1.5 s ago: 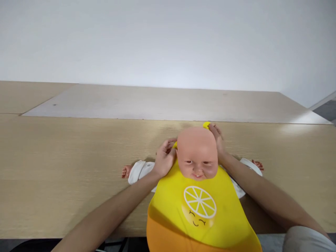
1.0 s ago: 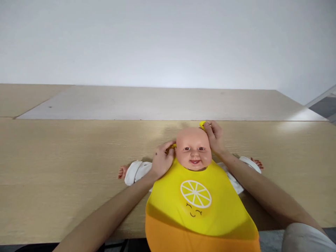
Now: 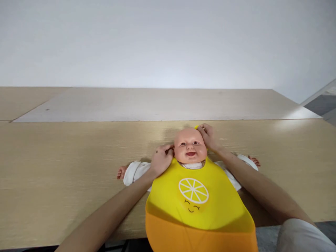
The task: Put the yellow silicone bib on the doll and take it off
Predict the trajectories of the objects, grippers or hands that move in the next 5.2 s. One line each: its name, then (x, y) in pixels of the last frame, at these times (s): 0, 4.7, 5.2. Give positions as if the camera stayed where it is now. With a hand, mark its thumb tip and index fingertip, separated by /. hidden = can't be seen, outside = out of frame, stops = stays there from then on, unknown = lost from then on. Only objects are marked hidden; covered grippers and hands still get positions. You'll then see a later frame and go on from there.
yellow silicone bib with orange pocket: (195, 198) (284, 163) (284, 163)
baby doll in white pajamas: (192, 162) (177, 133) (178, 136)
left hand: (171, 151)/(180, 148) (167, 115)/(167, 115) (168, 116)/(170, 117)

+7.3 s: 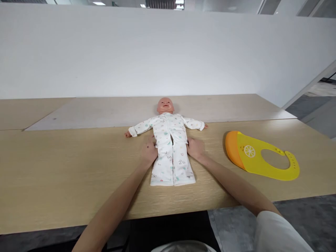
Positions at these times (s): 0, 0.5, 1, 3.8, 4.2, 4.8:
yellow silicone bib with orange pocket: (257, 155) (257, 155) (257, 155) (255, 152) (255, 153) (247, 179)
right hand: (187, 143)/(187, 142) (185, 141)/(186, 143) (186, 141)/(186, 139) (228, 151)/(234, 147) (233, 153)/(236, 147) (278, 213)/(272, 210)

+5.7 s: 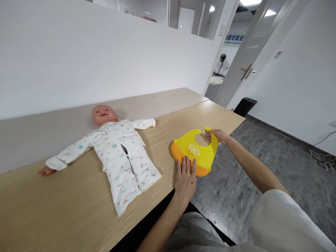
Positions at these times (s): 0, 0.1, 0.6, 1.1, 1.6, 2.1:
yellow silicone bib with orange pocket: (195, 151) (196, 152) (195, 151) (195, 150) (188, 155) (151, 183)
left hand: (196, 176)/(194, 160) (195, 176)/(194, 161) (195, 176)/(194, 162) (199, 185)/(197, 163) (178, 141)/(169, 129) (101, 110)/(92, 111)
right hand: (207, 133)/(207, 135) (203, 131)/(204, 132) (199, 133)/(200, 132) (198, 126)/(200, 126) (174, 131)/(176, 122) unknown

